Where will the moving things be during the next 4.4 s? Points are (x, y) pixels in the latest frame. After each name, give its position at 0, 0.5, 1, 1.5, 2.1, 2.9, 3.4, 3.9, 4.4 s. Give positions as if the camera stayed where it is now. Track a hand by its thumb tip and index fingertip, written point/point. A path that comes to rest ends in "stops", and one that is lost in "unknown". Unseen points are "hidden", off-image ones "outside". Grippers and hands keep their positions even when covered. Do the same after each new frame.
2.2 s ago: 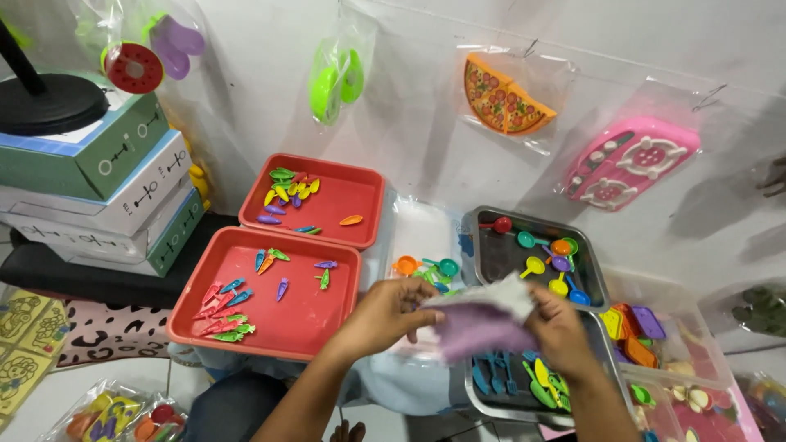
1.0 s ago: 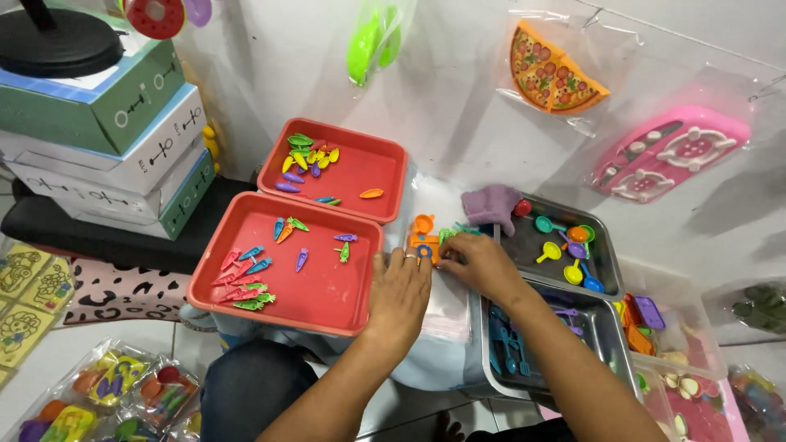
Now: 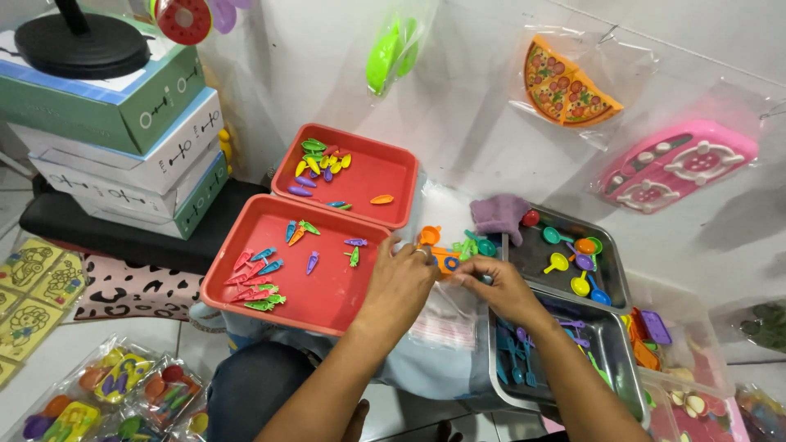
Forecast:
orange toy stove with blue burners: (443, 260) (443, 260) (443, 260) (443, 260) (443, 260) (435, 255) (515, 260) (551, 296) (550, 286)
clear plastic bag: (447, 295) (459, 260) (451, 306) (486, 382) (476, 292) (406, 295) (418, 311) (493, 305) (565, 306)
left hand: (424, 274)/(435, 274) (441, 263)/(451, 258) (406, 271)/(415, 275) (445, 320)/(456, 326) (444, 260)/(455, 256) (410, 244)/(419, 237) (430, 257)/(438, 251) (465, 285)/(466, 277) (482, 302)/(486, 294)
right hand: (457, 280)/(454, 281) (453, 264)/(453, 256) (497, 259)/(439, 257) (459, 406)/(419, 346) (454, 333)/(455, 330) (437, 275)/(444, 236) (506, 266)/(515, 235) (564, 296)/(562, 280) (540, 309)/(557, 285)

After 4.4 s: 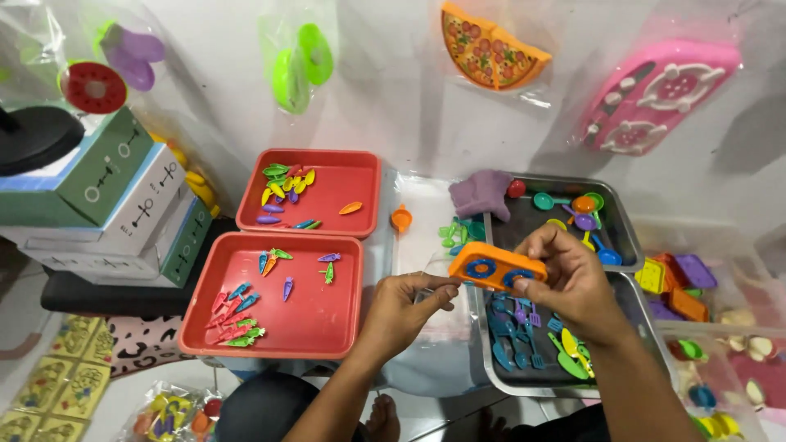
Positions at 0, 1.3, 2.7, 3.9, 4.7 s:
orange toy stove with blue burners: (496, 269) (466, 258) (496, 259) (486, 250) (474, 242)
left hand: (452, 294)/(458, 284) (467, 306)/(473, 301) (441, 273)/(464, 286) (463, 305)/(468, 278) (460, 297)/(460, 272)
right hand: (519, 287)/(534, 257) (482, 279)/(484, 243) (514, 265)/(513, 239) (506, 268)/(517, 243) (494, 268)/(504, 254)

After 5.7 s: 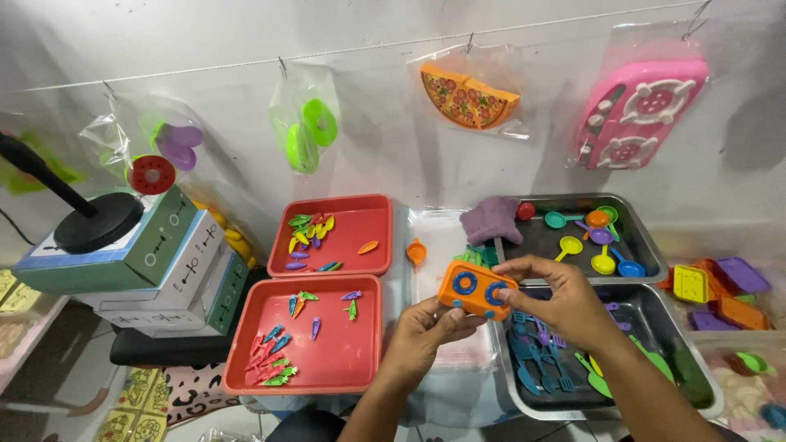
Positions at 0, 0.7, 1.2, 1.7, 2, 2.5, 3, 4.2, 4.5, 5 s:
orange toy stove with blue burners: (478, 290) (483, 308) (480, 329) (465, 323) (463, 328) (472, 326) (477, 332) (490, 321) (475, 337) (459, 355)
clear plastic bag: (469, 322) (471, 326) (476, 318) (465, 311) (466, 313) (475, 314) (477, 311) (496, 295) (477, 308) (458, 326)
left hand: (460, 315)/(469, 306) (465, 314)/(476, 305) (464, 312)/(479, 294) (448, 313)/(459, 303) (451, 319)/(466, 307) (457, 326)/(469, 316) (456, 314)/(465, 305) (475, 351)/(476, 316) (474, 358)/(476, 315) (462, 323)/(470, 304)
right hand: (503, 299)/(498, 273) (504, 314)/(499, 296) (485, 333)/(474, 314) (497, 315)/(497, 305) (499, 325)/(490, 275) (499, 322)/(499, 306) (504, 322)/(502, 281) (505, 306)/(508, 296) (491, 315)/(493, 307) (494, 305)/(499, 243)

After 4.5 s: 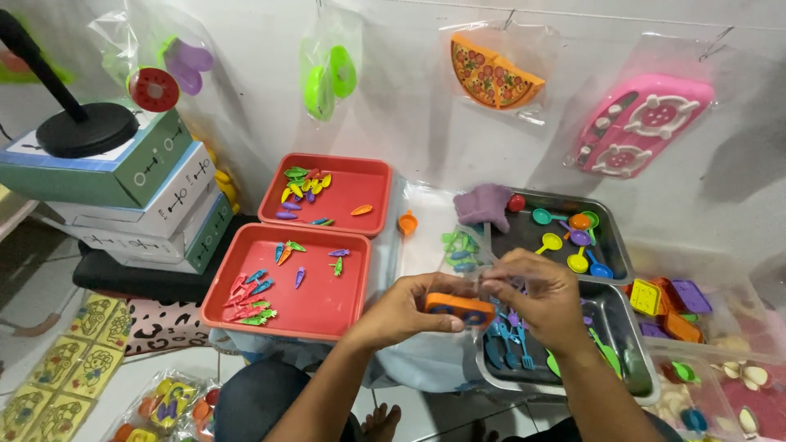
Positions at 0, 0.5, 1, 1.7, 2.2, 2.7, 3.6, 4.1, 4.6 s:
orange toy stove with blue burners: (459, 308) (441, 324) (436, 316) (415, 324) (409, 317) (393, 318) stops
clear plastic bag: (467, 280) (444, 296) (458, 256) (408, 274) (404, 273) (388, 275) stops
green toy utensil set: (458, 248) (458, 248) (458, 248) (458, 248) (458, 248) (449, 251) (418, 251) (401, 258) (401, 258)
teal toy pan: (474, 241) (474, 241) (474, 241) (474, 241) hidden hidden hidden (461, 233) (399, 242)
left hand: (456, 327)/(463, 289) (449, 294)/(458, 277) (447, 284)/(449, 265) (414, 252)/(421, 239) (395, 241)/(404, 230) (395, 245)/(400, 235) (390, 246)/(396, 234) stops
right hand: (481, 287)/(484, 280) (486, 278)/(497, 223) (462, 311)/(461, 300) (432, 327)/(435, 276) (462, 228)/(454, 223) (464, 264)/(455, 251) (448, 255)/(446, 231) (461, 242)/(466, 218) (451, 238)/(449, 228)

